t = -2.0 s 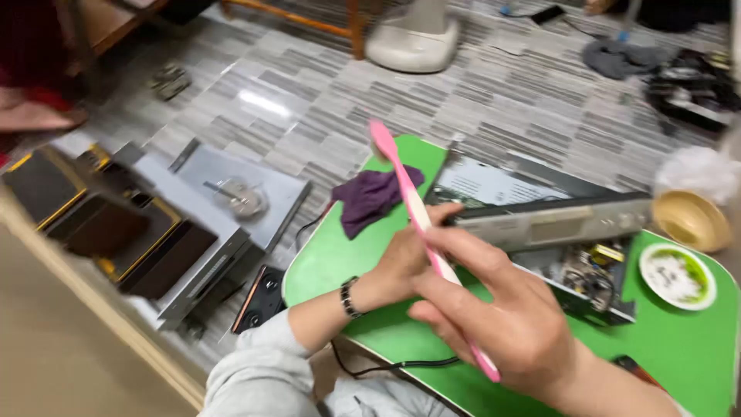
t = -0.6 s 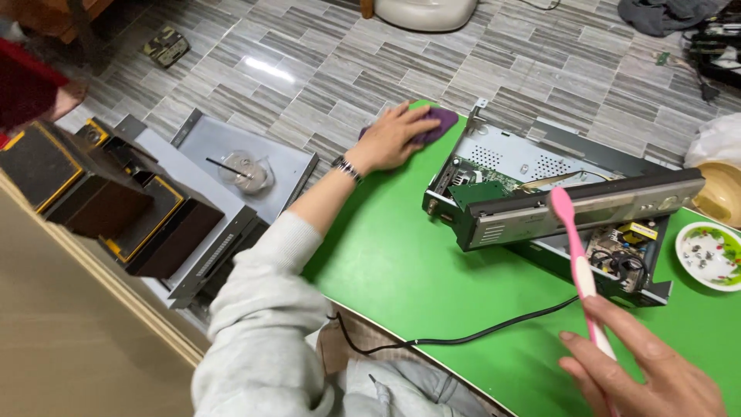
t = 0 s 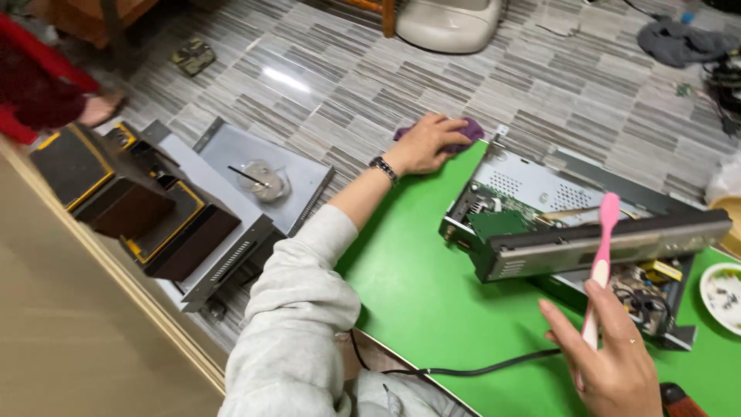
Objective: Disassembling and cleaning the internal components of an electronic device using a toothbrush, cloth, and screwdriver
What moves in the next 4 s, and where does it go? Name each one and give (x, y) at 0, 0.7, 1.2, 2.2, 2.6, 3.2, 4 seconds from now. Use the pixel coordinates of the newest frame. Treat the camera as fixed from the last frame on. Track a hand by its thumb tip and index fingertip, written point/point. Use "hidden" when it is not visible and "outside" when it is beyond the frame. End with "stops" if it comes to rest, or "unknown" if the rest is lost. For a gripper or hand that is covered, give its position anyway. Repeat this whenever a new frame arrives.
purple cloth: (454, 134) (403, 304) (421, 198) (403, 315) (449, 158) (409, 303) (442, 152)
pink and white toothbrush: (597, 284) (608, 285) (607, 283) (610, 285) (614, 283) (613, 284) (610, 289)
left hand: (449, 151)/(473, 143) (379, 318)/(413, 317) (398, 212)/(423, 201) (368, 328)/(390, 316) (438, 172)/(459, 161) (385, 309)/(412, 307) (413, 168)/(436, 157)
right hand: (574, 329)/(550, 307) (559, 323)/(554, 295) (556, 324)/(554, 291) (593, 335)/(555, 292) (563, 318)/(557, 289) (584, 318)/(559, 291) (550, 320)/(558, 290)

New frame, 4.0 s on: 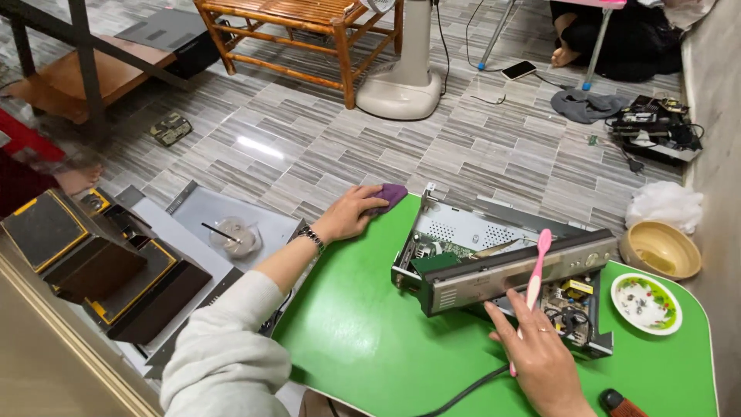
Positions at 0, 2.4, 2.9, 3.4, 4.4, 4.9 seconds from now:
purple cloth: (384, 197) (503, 349) (407, 376) (352, 301) (480, 354) (648, 389)
pink and white toothbrush: (530, 299) hidden hidden (497, 376) (703, 415) outside
red and black screwdriver: (618, 404) (618, 404) (618, 404) (618, 404) (656, 408) outside
left hand: (369, 214)/(388, 204) (507, 400)/(528, 358) outside/(408, 413) (345, 337)/(363, 310) (460, 387)/(487, 366) outside/(666, 399)

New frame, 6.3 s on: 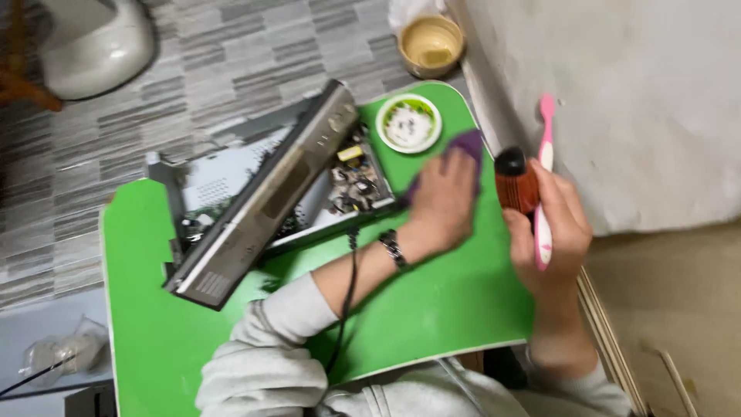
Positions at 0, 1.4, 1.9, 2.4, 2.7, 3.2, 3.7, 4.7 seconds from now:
purple cloth: (459, 160) (192, 328) (182, 320) (169, 367) (202, 368) (346, 275) (355, 282) (282, 366)
pink and white toothbrush: (544, 181) (461, 203) (492, 215) (436, 276) (422, 266) (412, 278) stops
red and black screwdriver: (516, 188) (437, 225) stops
black power cord: (345, 313) (345, 313) (345, 313) (345, 313) (345, 313) (320, 356) (308, 369) (307, 271)
left hand: (462, 199)/(468, 160) (201, 346)/(207, 313) (188, 339)/(196, 310) (167, 374)/(177, 350) (175, 349)/(210, 329) (324, 253)/(346, 240) (363, 249)/(365, 264) (300, 321)/(312, 366)
right hand: (502, 209)/(535, 163) (461, 242)/(440, 239) (525, 270)/(462, 242) (451, 316)/(429, 304) (456, 304)/(421, 296) (362, 222)/(345, 232) (352, 224)/(343, 234) (405, 155)/(379, 151)

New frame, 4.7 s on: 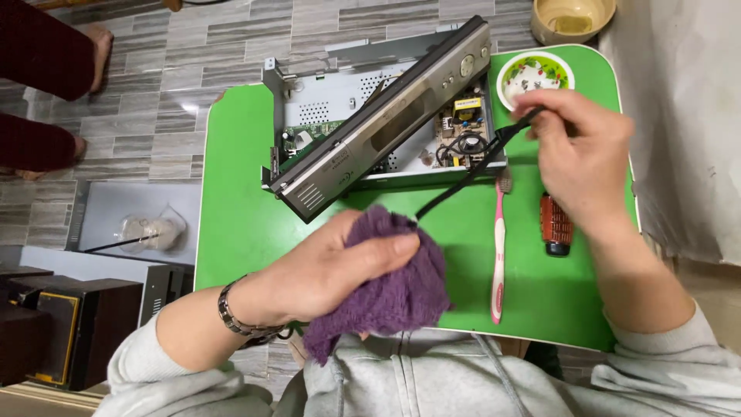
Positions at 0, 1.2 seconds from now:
left hand: (415, 246)/(410, 294) (420, 254)/(363, 267)
right hand: (545, 112)/(516, 101) (471, 118)/(450, 175)

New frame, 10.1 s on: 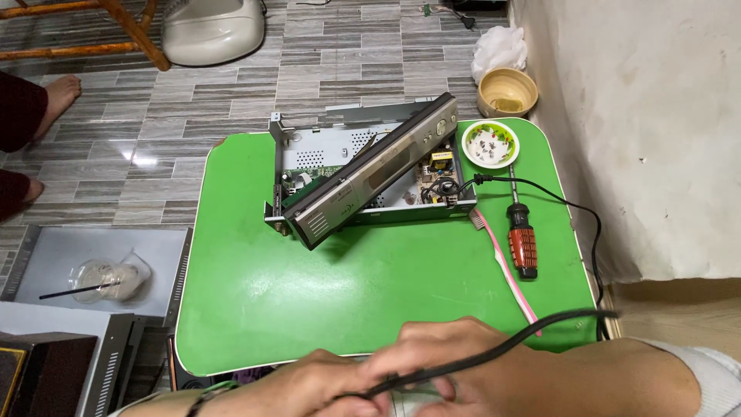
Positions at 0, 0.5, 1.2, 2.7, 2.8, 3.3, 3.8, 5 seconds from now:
purple cloth: (237, 378) (250, 384) (242, 410) (244, 212) stops
black power cord: (475, 359) (480, 375) (481, 380) (416, 366) (551, 260) (548, 279) (486, 315) (401, 319)
left hand: (374, 409)/(425, 364) outside/(288, 411) outside/(244, 399) outside outside outside (83, 394)/(81, 404) (201, 216)/(232, 198)
right hand: outside/(363, 379) (536, 323)/(505, 371) (522, 336)/(497, 377) (459, 290)/(439, 268) (475, 270)/(463, 256) (462, 336)/(467, 275) (449, 369)/(424, 376) (520, 178)/(502, 166)

